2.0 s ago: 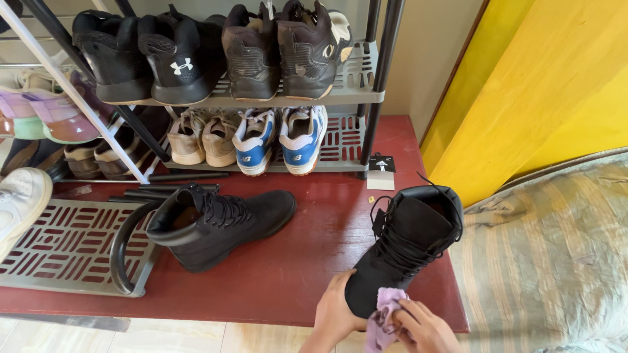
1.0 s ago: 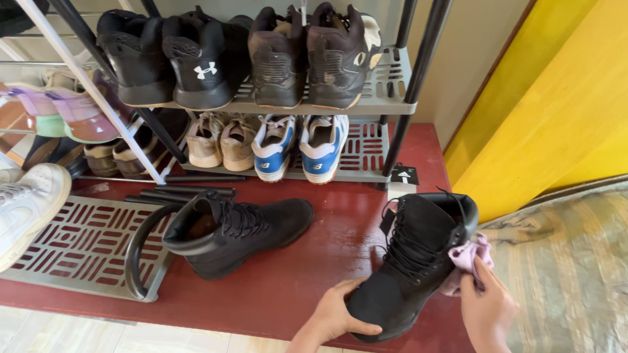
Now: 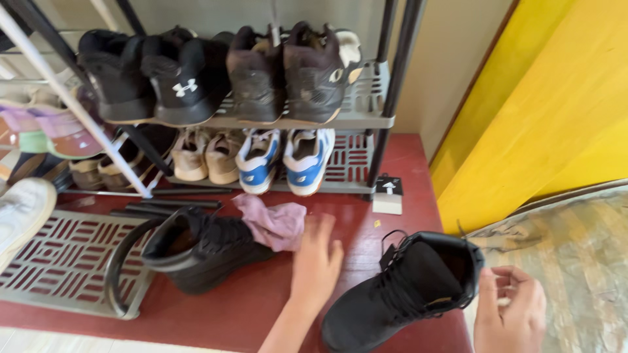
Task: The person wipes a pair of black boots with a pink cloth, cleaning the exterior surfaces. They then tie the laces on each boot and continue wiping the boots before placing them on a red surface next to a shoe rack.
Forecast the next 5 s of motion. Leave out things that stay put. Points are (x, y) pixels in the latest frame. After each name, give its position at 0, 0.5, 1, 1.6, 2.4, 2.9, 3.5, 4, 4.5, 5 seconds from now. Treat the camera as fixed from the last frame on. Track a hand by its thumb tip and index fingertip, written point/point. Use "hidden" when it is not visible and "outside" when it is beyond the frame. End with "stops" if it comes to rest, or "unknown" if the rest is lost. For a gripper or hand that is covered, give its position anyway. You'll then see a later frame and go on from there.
black lace-up boot: (404, 291) (402, 270) (390, 257) (411, 240) (397, 246) (394, 252) (386, 266) (389, 261) (391, 258) (389, 251)
left hand: (336, 244)/(329, 220) (384, 235)/(376, 228) (336, 228)/(343, 225) (421, 242)/(425, 233) (431, 242)/(433, 237) (428, 239)/(431, 237) (426, 245)/(429, 244) (367, 187)/(367, 176) (353, 231)/(353, 230) (342, 227)/(344, 224)
right hand: (477, 273)/(492, 270) (435, 267)/(439, 261) (463, 246)/(449, 248) (459, 260)/(448, 256) (460, 255)/(455, 257) (444, 247)/(460, 217) (447, 247)/(446, 241) (447, 245)/(446, 226) (357, 231)/(374, 221) (365, 230)/(373, 226)

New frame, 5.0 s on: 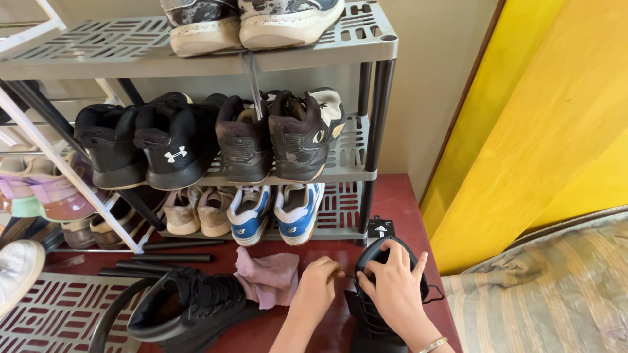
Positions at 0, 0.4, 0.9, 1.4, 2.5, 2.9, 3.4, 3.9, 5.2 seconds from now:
black lace-up boot: (385, 297) (385, 293) (385, 295) (384, 292) (390, 285) (389, 286) (386, 293) (387, 293) (383, 301)
left hand: (337, 274)/(339, 270) (341, 282)/(337, 292) (373, 328)/(373, 330) (380, 334)/(382, 331) (370, 308)/(371, 301) (367, 308)/(372, 306) (374, 308)/(369, 302) (372, 288)/(375, 287) (362, 287)/(358, 285)
right hand: (359, 276)/(367, 272) (408, 258)/(429, 235) (403, 320)/(402, 318) (381, 317)/(378, 320) (375, 291)/(381, 307) (372, 295)/(386, 311) (389, 287)/(389, 286) (416, 292)/(417, 286) (441, 290)/(477, 286)

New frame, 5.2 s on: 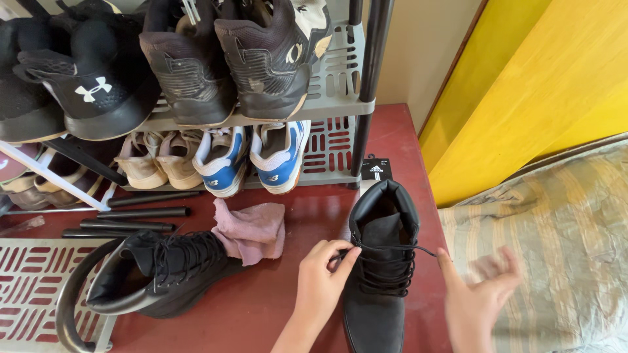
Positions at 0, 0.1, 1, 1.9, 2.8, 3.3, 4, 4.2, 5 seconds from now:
left hand: (356, 254)/(351, 251) (357, 254)/(350, 249) (375, 274)/(369, 273) (376, 251)/(380, 246) (364, 258)/(373, 240) (369, 258)/(371, 238) (383, 264)/(379, 252) (381, 263)/(378, 253) (370, 253)/(379, 247)
right hand: (450, 254)/(493, 247) (423, 254)/(464, 232) (395, 284)/(394, 275) (396, 264)/(394, 253) (390, 251)/(395, 237) (385, 261)/(385, 247) (390, 250)/(390, 244) (387, 249)/(406, 239) (391, 264)/(393, 253)

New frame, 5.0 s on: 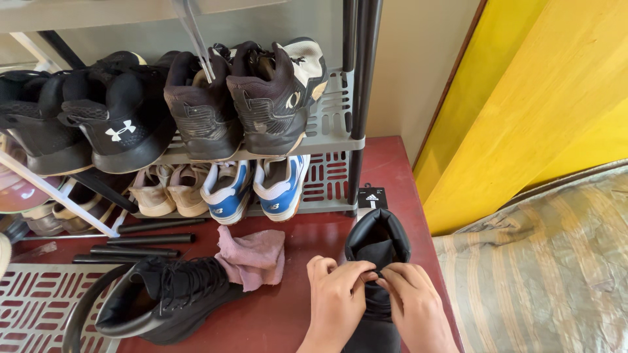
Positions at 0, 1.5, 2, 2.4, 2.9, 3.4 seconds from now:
black lace-up boot: (376, 281) (375, 279) (375, 280) (379, 282) (372, 284) (344, 286)
left hand: (363, 272)/(371, 267) (370, 272)/(372, 263) (358, 268)/(358, 264) (364, 285)/(364, 271) (214, 302)/(200, 280) (158, 331)/(138, 315)
right hand: (384, 283)/(385, 273) (390, 274)/(393, 266) (393, 287)/(401, 282) (397, 300)/(413, 284) (398, 267)/(403, 248) (344, 284)/(319, 274)

